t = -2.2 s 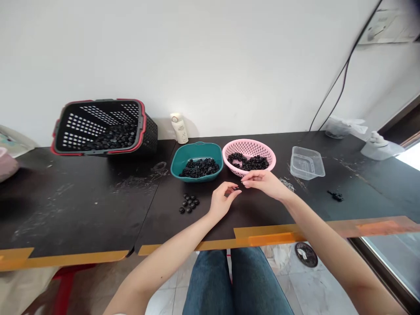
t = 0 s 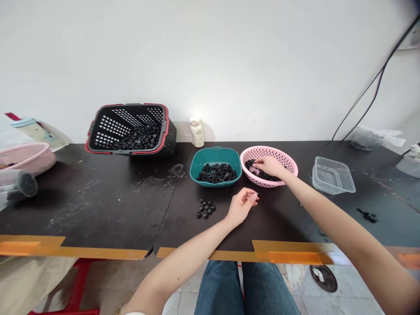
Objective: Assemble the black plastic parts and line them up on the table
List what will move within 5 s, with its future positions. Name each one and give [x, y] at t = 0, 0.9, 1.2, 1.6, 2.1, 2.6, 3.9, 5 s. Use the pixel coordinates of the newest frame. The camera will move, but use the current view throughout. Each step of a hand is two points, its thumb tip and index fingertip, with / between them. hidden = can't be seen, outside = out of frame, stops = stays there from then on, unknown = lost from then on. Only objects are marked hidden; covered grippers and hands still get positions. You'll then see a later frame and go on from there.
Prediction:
thin metal pin: [255, 194] [246, 189] [251, 187] hidden hidden hidden hidden hidden
left hand: [257, 195]/[256, 195] [246, 190]/[245, 187] [249, 191]/[247, 187] [253, 194]/[251, 189] [252, 193]/[250, 188] [252, 193]/[251, 188] [251, 193]/[249, 189] [254, 195]/[254, 187]
right hand: [253, 166]/[256, 171] [250, 195]/[247, 189] [257, 187]/[251, 180] [256, 188]/[252, 183] [257, 189]/[253, 184] [256, 190]/[255, 184] stops

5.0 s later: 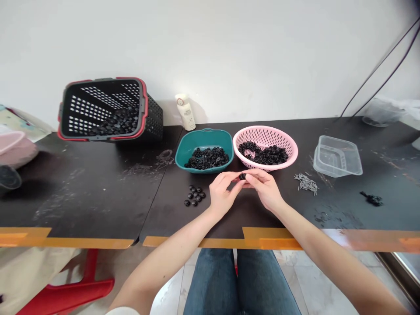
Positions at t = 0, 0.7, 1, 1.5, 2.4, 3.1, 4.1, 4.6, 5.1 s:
left hand: [243, 183]/[243, 174] [241, 183]/[241, 174] [243, 183]/[242, 175] [244, 184]/[244, 176] [243, 185]/[244, 178] [244, 183]/[244, 174] [241, 182]/[245, 174] [245, 186]/[246, 175] [225, 200]/[226, 190]
right hand: [248, 177]/[244, 173] [247, 179]/[243, 170] [248, 180]/[247, 174] [248, 178]/[246, 176] [246, 180]/[253, 179] [249, 176]/[247, 176] [246, 177]/[239, 178] [243, 179]/[237, 179] [250, 173]/[243, 175]

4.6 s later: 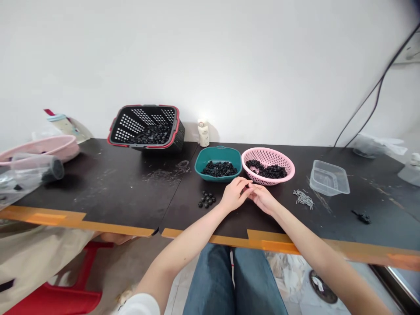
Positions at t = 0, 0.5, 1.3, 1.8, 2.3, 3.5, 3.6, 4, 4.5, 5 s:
left hand: [251, 191]/[252, 183] [235, 199]/[236, 192] [214, 174]/[213, 167] [231, 169]/[228, 169] [261, 200]/[259, 197] [250, 191]/[246, 191] [250, 191]/[247, 191] [250, 190]/[247, 191] [249, 189]/[248, 188] [247, 189]/[246, 187]
right hand: [250, 185]/[244, 186] [255, 181]/[249, 183] [256, 185]/[250, 186] [327, 206]/[318, 202] unknown

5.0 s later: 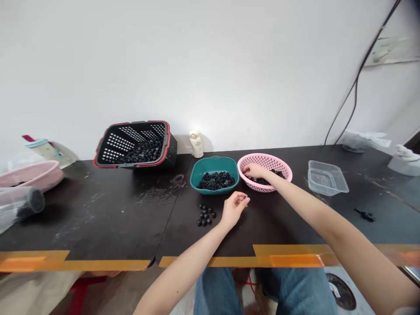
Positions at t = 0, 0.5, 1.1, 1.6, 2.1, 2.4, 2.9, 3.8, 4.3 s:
round black plastic cap: hidden [251, 171] [247, 195] [248, 194] [248, 195] [248, 196] [248, 196] [246, 196] [250, 194]
right hand: [243, 175]/[241, 174] [250, 175]/[250, 166] [250, 200]/[247, 192] [252, 195]/[248, 187] [251, 194]/[250, 188] [251, 195]/[252, 192] [251, 195]/[248, 192] [250, 195]/[249, 197] [252, 192]/[250, 190]

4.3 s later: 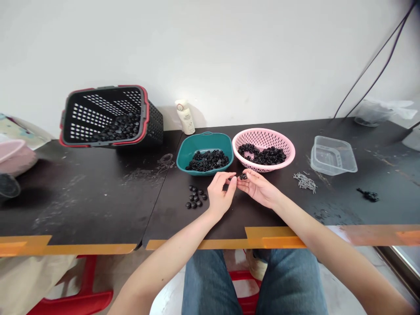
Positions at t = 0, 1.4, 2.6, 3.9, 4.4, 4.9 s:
left hand: [235, 181]/[236, 175] [247, 188]/[243, 175] [245, 188]/[243, 177] [243, 185]/[243, 177] stops
right hand: [246, 175]/[244, 172] [244, 176]/[240, 183] [242, 177]/[244, 185] [243, 177]/[244, 186] [243, 178]/[243, 186] [245, 173]/[243, 175]

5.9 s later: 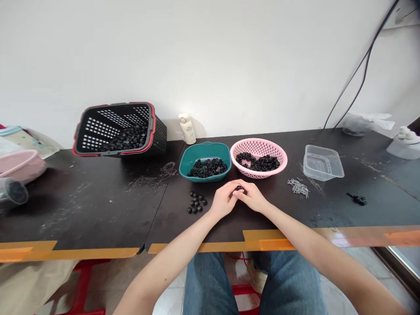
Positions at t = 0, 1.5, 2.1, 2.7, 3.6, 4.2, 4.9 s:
left hand: [241, 192]/[244, 189] [202, 166]/[198, 165] [223, 158]/[217, 157] [249, 193]/[242, 197] [242, 186]/[243, 181] [245, 188]/[243, 183] [246, 187]/[245, 183]
right hand: [234, 193]/[229, 186] [231, 198]/[229, 198] [237, 194]/[234, 195] [291, 182]/[290, 182] [244, 180]/[243, 176] [248, 184]/[250, 185] [249, 185]/[253, 187]

